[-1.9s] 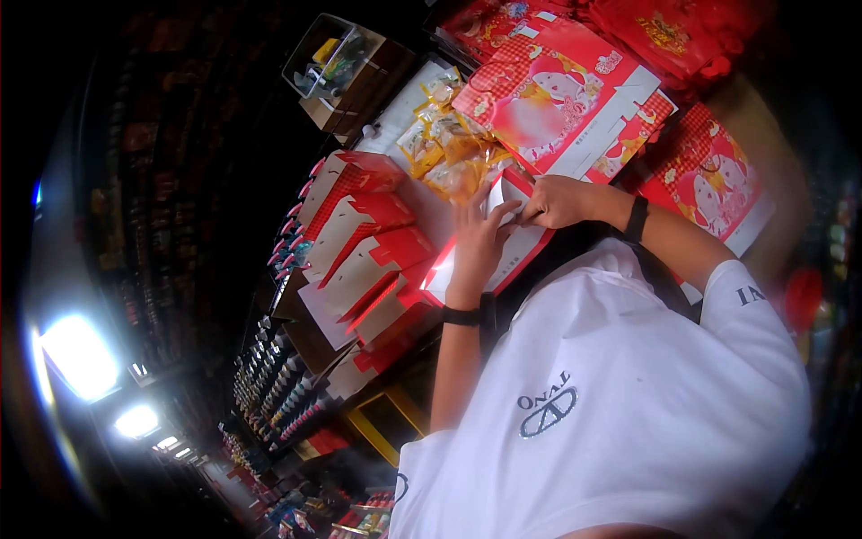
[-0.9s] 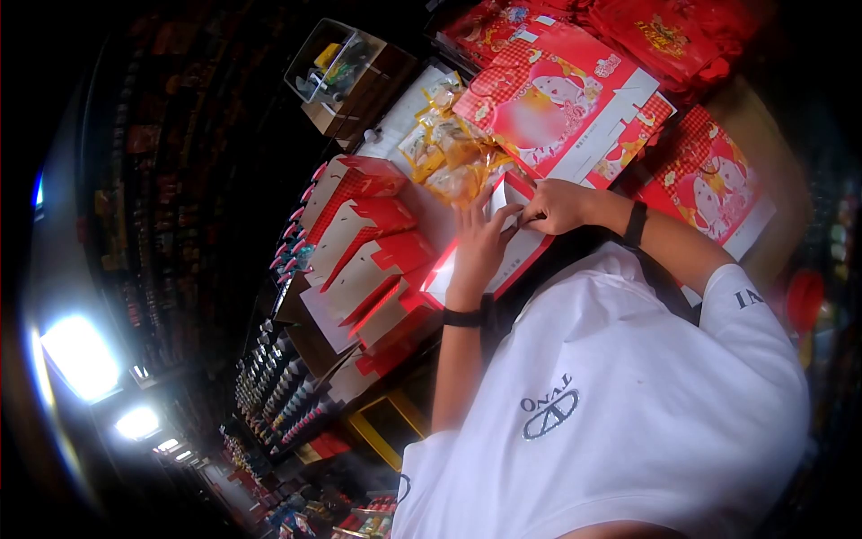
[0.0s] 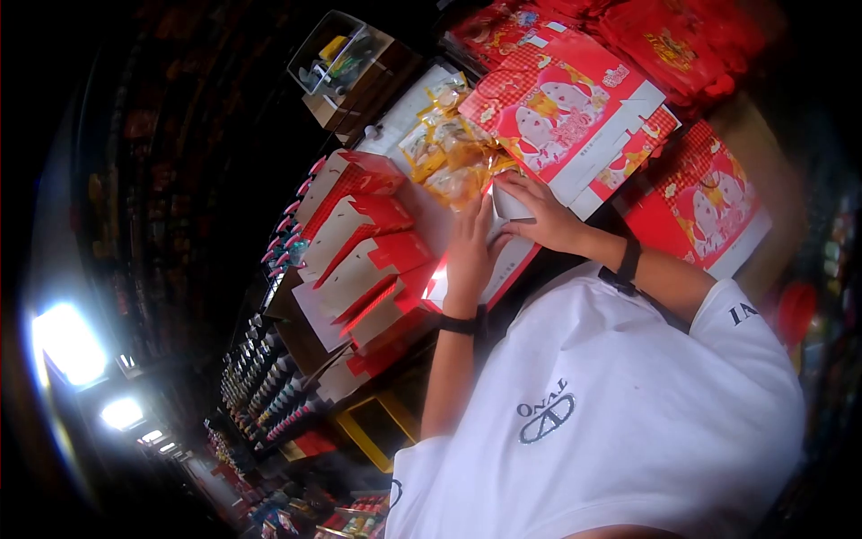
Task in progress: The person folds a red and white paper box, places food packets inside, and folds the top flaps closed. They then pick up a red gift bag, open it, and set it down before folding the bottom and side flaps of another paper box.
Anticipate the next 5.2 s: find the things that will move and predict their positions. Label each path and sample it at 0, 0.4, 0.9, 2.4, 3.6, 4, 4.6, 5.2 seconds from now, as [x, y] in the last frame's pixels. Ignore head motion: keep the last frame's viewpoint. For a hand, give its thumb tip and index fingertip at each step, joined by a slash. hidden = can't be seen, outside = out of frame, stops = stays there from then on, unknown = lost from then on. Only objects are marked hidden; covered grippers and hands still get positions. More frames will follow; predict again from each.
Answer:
red and white paper box: [488, 245] [479, 253] [467, 273] [466, 268] [464, 271] [464, 274] [477, 267] [480, 263]
left hand: [507, 236]/[491, 196] [483, 247]/[478, 220] [474, 272]/[460, 250] [453, 278]/[434, 254] [450, 273]/[432, 253] [451, 276]/[432, 257] [473, 256]/[458, 236] [496, 253]/[458, 232]
right hand: [506, 227]/[498, 185] [501, 223]/[488, 191] [489, 243]/[465, 213] [480, 248]/[447, 224] [461, 277]/[437, 260] [466, 272]/[446, 264] [505, 260]/[500, 252] [508, 232]/[517, 205]

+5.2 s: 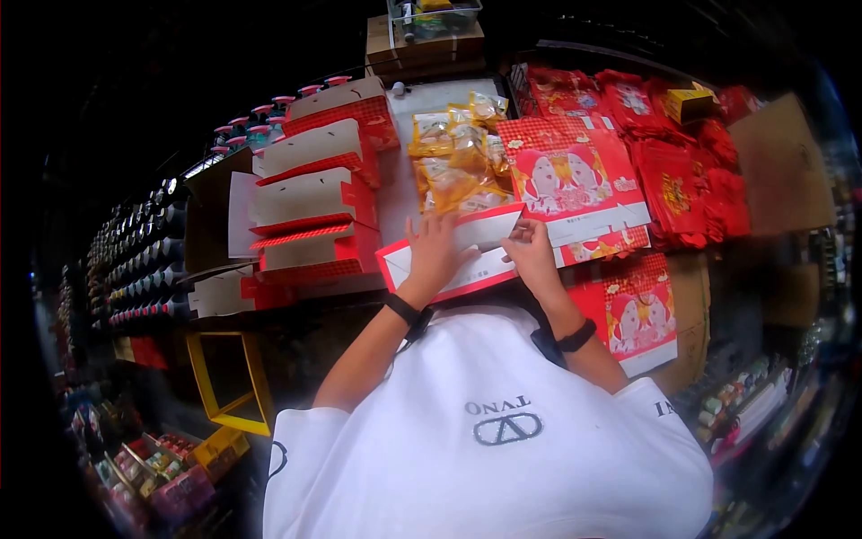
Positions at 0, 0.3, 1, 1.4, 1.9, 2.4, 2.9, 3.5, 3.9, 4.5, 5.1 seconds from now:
red and white paper box: [457, 252] [457, 252] [460, 256] [458, 254] [465, 251] [465, 248] stops
left hand: [473, 252]/[454, 214] [472, 256]/[453, 213] [477, 262]/[460, 214] [476, 263]/[459, 213] [487, 278]/[479, 211] [497, 242]/[489, 206] [503, 237]/[482, 210] [504, 239]/[493, 209] [500, 241]/[491, 205] stops
right hand: [503, 240]/[519, 224] [503, 241]/[523, 221] [496, 246]/[510, 236] [497, 243]/[509, 233] [537, 230]/[536, 223] [519, 242]/[530, 227] [521, 253]/[540, 214] [523, 252]/[546, 218] [521, 248]/[543, 214] [517, 251]/[538, 216] [519, 255]/[540, 222]

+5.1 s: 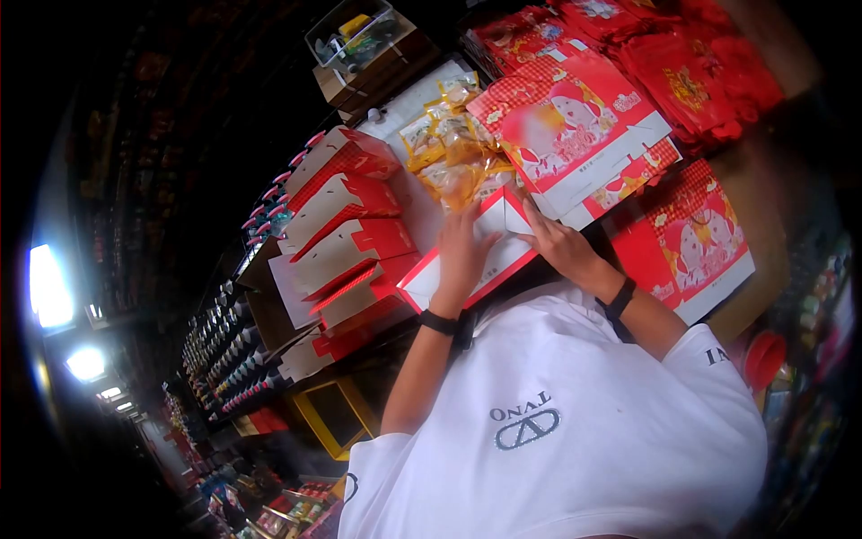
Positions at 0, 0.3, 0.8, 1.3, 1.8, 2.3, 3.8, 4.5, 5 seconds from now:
red and white paper box: [470, 251] [475, 248] [458, 227] [437, 235] [435, 241] [434, 247] [441, 258] stops
left hand: [496, 235]/[477, 201] [496, 231]/[471, 204] [435, 212]/[403, 192] [408, 221]/[379, 210] [406, 226]/[383, 212] [405, 236]/[379, 220] [416, 259]/[412, 253] [419, 259]/[407, 258] [415, 266]/[406, 259]
right hand: [527, 237]/[530, 198] [521, 240]/[535, 199] [470, 170]/[471, 154] [425, 230]/[430, 173] [442, 228]/[433, 181] [441, 238]/[422, 193] [443, 250]/[422, 209] [444, 250]/[426, 218] [451, 244]/[440, 225]

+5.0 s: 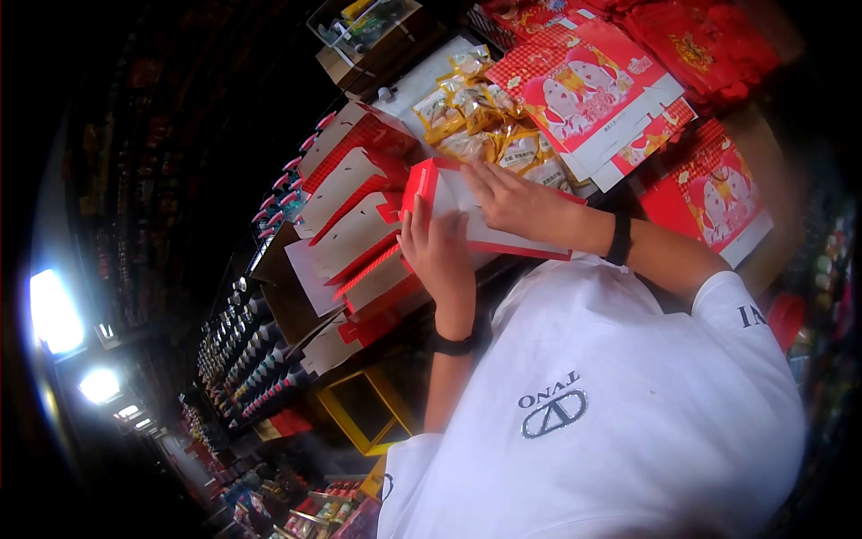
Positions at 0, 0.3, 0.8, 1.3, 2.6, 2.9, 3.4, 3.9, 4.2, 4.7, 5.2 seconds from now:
red and white paper box: [490, 210] [493, 211] [496, 216] [500, 218] [499, 217] [496, 220] [496, 219] [504, 217] stops
left hand: [461, 222]/[452, 214] [460, 222]/[455, 213] [465, 229]/[458, 216] [471, 260]/[466, 217] [463, 232]/[436, 196] [461, 232]/[427, 198] [460, 234]/[426, 199] [471, 232]/[432, 200] [464, 230]/[430, 202] [447, 217]/[430, 200] [460, 225]/[431, 199]
right hand: [497, 196]/[485, 176] [495, 202]/[485, 179] [499, 204]/[484, 179] [497, 211]/[476, 176] [478, 227]/[481, 171] [474, 229]/[484, 170] [482, 227]/[477, 174] [477, 229]/[472, 173] [483, 229]/[474, 184] [491, 249]/[477, 231] [500, 249]/[483, 221]

